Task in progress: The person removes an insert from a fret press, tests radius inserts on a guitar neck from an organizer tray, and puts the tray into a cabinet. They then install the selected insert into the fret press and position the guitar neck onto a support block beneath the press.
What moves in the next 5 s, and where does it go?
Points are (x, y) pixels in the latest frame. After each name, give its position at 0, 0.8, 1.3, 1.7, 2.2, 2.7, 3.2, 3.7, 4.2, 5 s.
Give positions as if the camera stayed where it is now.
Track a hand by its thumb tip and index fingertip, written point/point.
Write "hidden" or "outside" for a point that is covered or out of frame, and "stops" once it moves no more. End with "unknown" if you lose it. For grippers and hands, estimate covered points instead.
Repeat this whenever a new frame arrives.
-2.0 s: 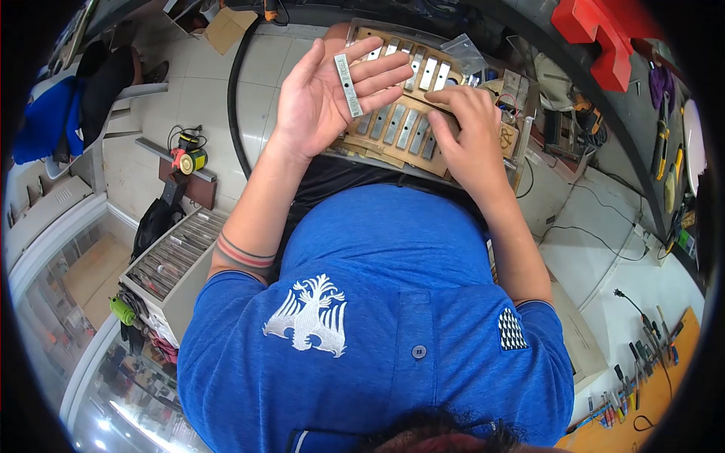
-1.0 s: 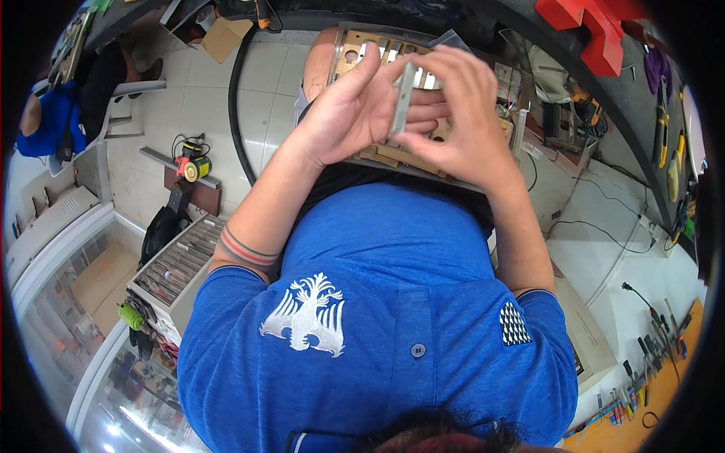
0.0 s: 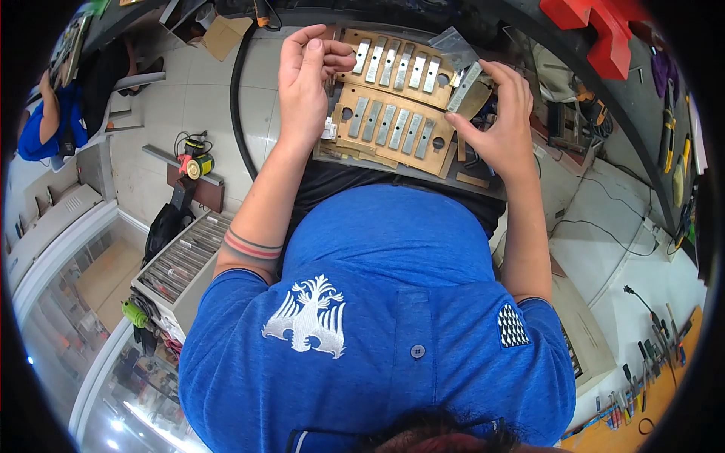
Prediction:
metal radius insert with handwritten label: (463, 87) (449, 87) (438, 103) (439, 106) (402, 116) (404, 98) stops
oval brass radius gauge: (475, 102) (475, 102) (475, 102) (475, 102) (475, 102) (475, 102) (475, 102) (475, 102) (503, 121) (462, 153)
left hand: (313, 42)/(326, 30) (419, 93)/(424, 74) (428, 117)/(434, 95) (412, 118)/(416, 93) (375, 117)/(375, 103) (373, 102)/(376, 87) (365, 92)/(373, 78) (387, 148)/(406, 96) (394, 146)/(405, 92) (413, 139)/(424, 135)
right hand: (455, 113)/(483, 64) (438, 118)/(479, 64) (453, 118)/(461, 103) (460, 126)/(464, 109) (424, 136)/(441, 125) (432, 120)/(441, 110) (484, 101)/(484, 92) (513, 121)/(520, 105) (496, 108)/(513, 94) (456, 162)/(454, 147)

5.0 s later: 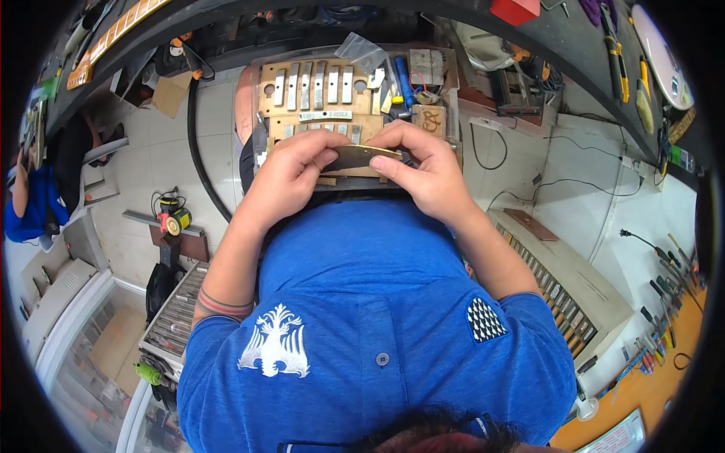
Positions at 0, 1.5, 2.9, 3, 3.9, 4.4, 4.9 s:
oval brass radius gauge: (360, 156) (341, 88) stops
silver metal radius insert: (328, 128) (328, 128) (328, 128) (328, 128) (349, 114) (322, 132) (149, 73)
left hand: (332, 154)/(342, 147) (265, 70)/(273, 65) (269, 70)/(278, 66) unknown
right hand: (375, 164)/(372, 150) (422, 93)/(412, 88) (333, 162)/(328, 120) (332, 161)/(328, 119) (330, 141)/(367, 96) (343, 112)/(342, 106) outside

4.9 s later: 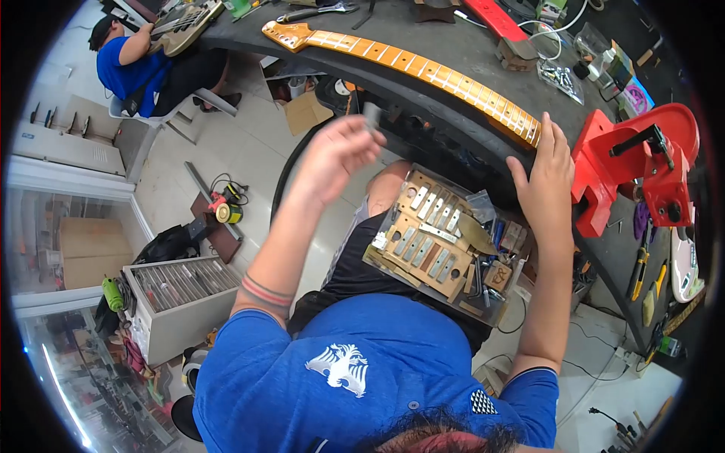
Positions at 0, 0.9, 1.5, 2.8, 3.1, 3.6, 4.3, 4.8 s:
silver metal radius insert: (372, 118) (282, 30) (265, 37) (147, 124) (169, 359) (154, 368) (160, 359) (190, 229)
maple guitar neck: (417, 66) (443, 60) (381, 75) (270, 95) (224, 145) (209, 153) (214, 156) (226, 126)
left hand: (365, 133)/(370, 125) (280, 29)/(280, 32) (261, 35)/(258, 40) (110, 146)/(135, 140) (153, 397)/(160, 374) (142, 400)/(144, 380) (143, 391)/(150, 369) (172, 250)/(177, 252)
right hand: (517, 158)/(544, 117) (531, 144)/(621, 94) (419, 185)/(636, 54) (278, 268)/(428, 165) (239, 303)/(193, 341) (221, 307)/(146, 346) (227, 300)/(157, 329) (254, 287)/(230, 307)

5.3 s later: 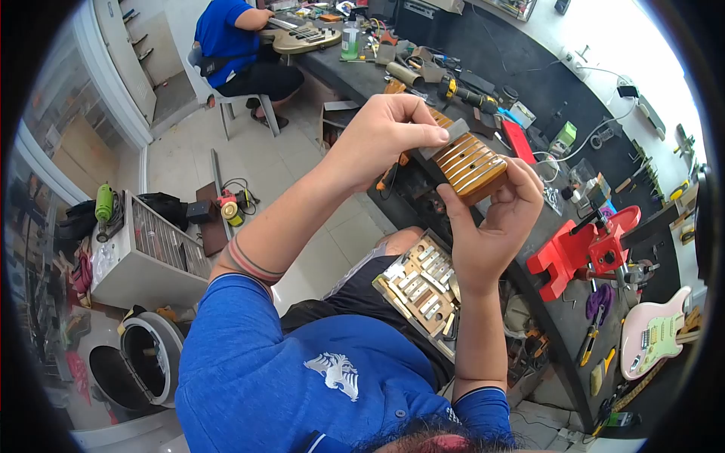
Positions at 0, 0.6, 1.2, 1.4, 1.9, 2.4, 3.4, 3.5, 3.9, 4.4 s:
silver metal radius insert: (446, 137) (449, 141) (453, 150) (457, 148) (495, 133) (516, 134) (533, 141) (533, 142) (515, 132) (510, 129)
maple guitar neck: (453, 147) (454, 153) (455, 153) (463, 159) (489, 143) (509, 141) (517, 144) (520, 147) (522, 148) (516, 146)
left hand: (441, 136)/(431, 140) (447, 141)/(438, 145) (455, 150)/(436, 151) (460, 147)/(438, 146) (495, 123)/(494, 132) (517, 121)/(520, 138) (542, 110)/(541, 130) (539, 115)/(537, 136) (530, 99)/(523, 136) (533, 138)/(542, 136)
right hand: (439, 191)/(507, 161) (438, 192)/(509, 161) (444, 204)/(517, 176) (449, 202)/(521, 177) (495, 169)/(554, 165) (538, 167)/(568, 170) (561, 182)/(573, 183) (564, 182)/(573, 183) (568, 186)/(572, 185) (565, 189)/(572, 189)

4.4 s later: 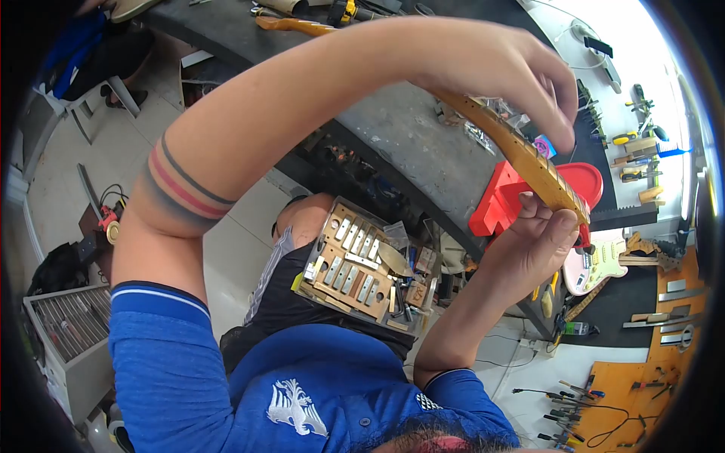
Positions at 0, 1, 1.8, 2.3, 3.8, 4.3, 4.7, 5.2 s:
silver metal radius insert: (516, 124) (472, 87) (462, 89) (463, 86) (450, 74) (448, 71) (448, 72) (452, 78)
maple guitar neck: (487, 119) (484, 119) (469, 110) (464, 105) (462, 100) (463, 102) stops
left hand: (559, 156)/(550, 128) (463, 98)/(463, 84) (505, 73)/(471, 86) (516, 77)/(474, 87) (466, 64)/(438, 70) (487, 57)/(445, 76) (490, 55)/(452, 76) (491, 68)/(455, 81)

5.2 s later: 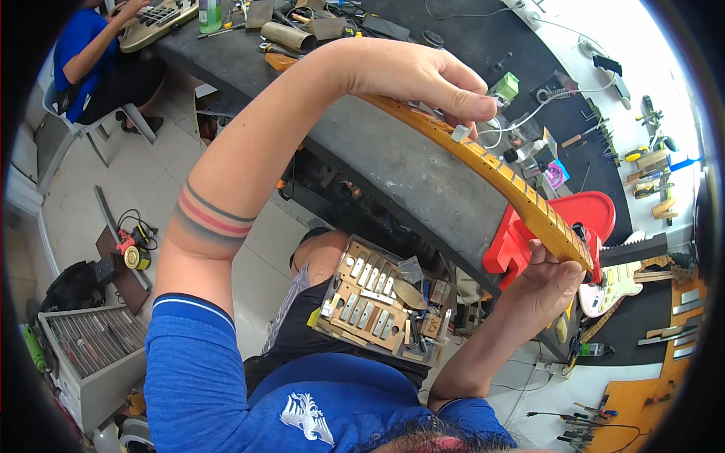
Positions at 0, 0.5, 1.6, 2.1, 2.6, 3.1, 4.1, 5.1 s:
silver metal radius insert: (461, 133) hidden (403, 258) (369, 283) (355, 289) (377, 319) stops
silver metal radius insert: (365, 315) (365, 315) (365, 315) (365, 315) (367, 320) (407, 302) (416, 308) (405, 301)
maple guitar neck: (473, 153) (506, 218) hidden hidden hidden hidden hidden (422, 166)
left hand: (501, 126)/(464, 130) (460, 81)/(463, 78) (411, 276)/(409, 258) (374, 298)/(380, 279) (360, 307)/(369, 275) (376, 333)/(393, 305) (374, 335)/(389, 309) (397, 309)/(412, 292)
right hand: (578, 273)/(570, 241) (555, 255)/(566, 237) (447, 267)/(452, 252) (387, 316)/(379, 308) (385, 312)/(381, 308) (417, 309)/(418, 301) (425, 318)/(427, 313) (431, 299)/(434, 277)

